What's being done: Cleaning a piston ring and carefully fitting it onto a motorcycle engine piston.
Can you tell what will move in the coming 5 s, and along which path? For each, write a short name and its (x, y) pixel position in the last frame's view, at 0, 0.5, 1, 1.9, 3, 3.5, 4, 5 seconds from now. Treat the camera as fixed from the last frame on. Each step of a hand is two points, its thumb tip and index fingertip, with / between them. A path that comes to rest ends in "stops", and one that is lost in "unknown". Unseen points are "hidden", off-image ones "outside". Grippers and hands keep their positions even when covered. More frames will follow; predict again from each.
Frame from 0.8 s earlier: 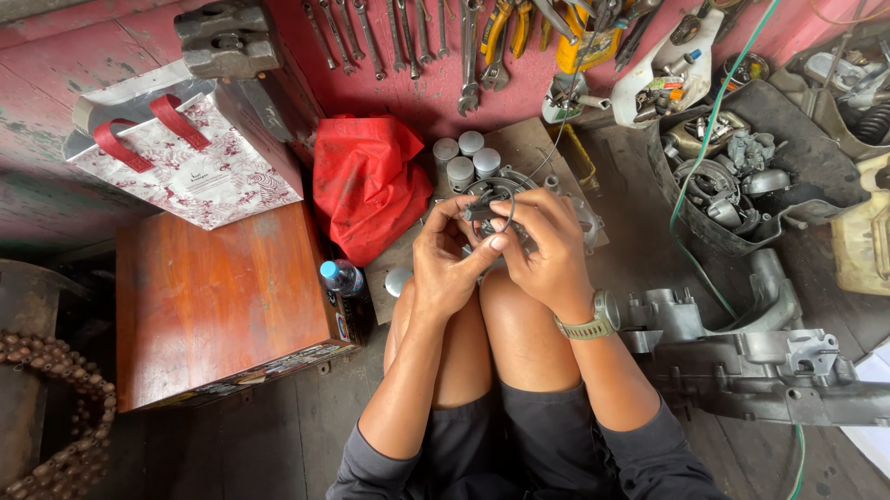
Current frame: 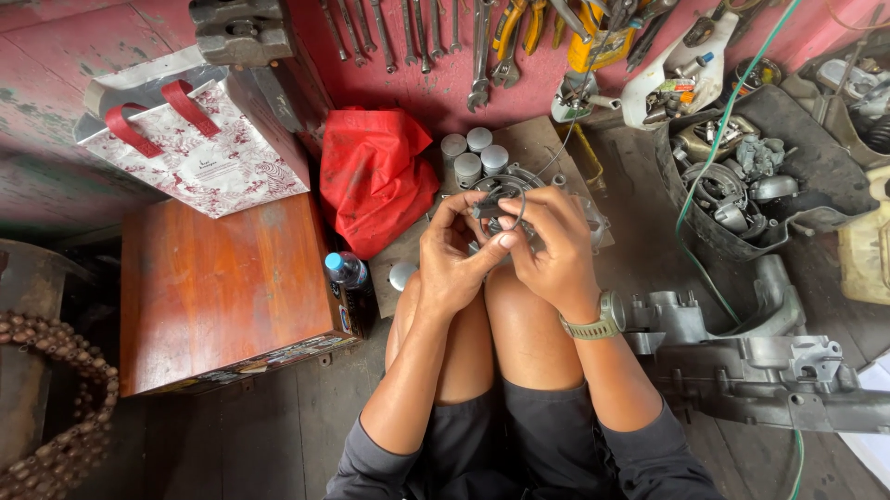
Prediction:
right hand: (504, 213)/(499, 201) (508, 213)/(504, 202) (511, 208)/(507, 197) (513, 206)/(509, 195) (519, 203)/(515, 190) (522, 203)/(515, 191) (520, 206)/(516, 195) (512, 209)/(508, 198)

